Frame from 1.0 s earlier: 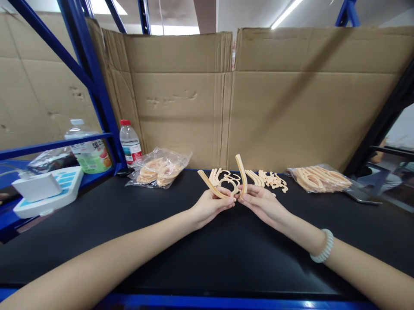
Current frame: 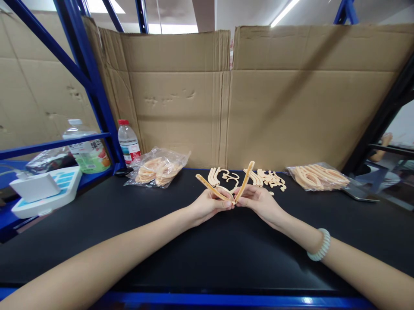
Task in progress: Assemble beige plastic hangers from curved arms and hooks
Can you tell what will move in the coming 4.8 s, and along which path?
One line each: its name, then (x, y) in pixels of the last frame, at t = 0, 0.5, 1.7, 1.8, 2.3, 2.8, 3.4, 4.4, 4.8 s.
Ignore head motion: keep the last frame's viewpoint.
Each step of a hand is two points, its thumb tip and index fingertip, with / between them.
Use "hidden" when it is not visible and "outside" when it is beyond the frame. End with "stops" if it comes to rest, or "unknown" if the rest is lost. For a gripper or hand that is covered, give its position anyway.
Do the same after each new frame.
beige curved hanger arm: (213, 189) (214, 188) (216, 186) (217, 185) (209, 181) (219, 193) (225, 191) (224, 197) (223, 197)
beige curved hanger arm: (245, 183) (244, 184) (243, 183) (242, 182) (247, 186) (249, 193) (251, 192) (251, 199) (249, 199)
left hand: (235, 206)/(231, 200) (236, 207)/(230, 203) (236, 202)/(230, 199) (237, 201)/(232, 198) (222, 184)/(218, 185) (210, 190)/(205, 188) (214, 196)/(216, 195) (212, 200)/(214, 199) (214, 201)/(215, 200)
right hand: (236, 200)/(234, 193) (236, 202)/(233, 196) (234, 203)/(239, 201) (233, 202)/(240, 200) (254, 184)/(254, 184) (260, 193)/(264, 194) (264, 194)/(264, 193) (262, 202)/(259, 199) (258, 203)/(257, 200)

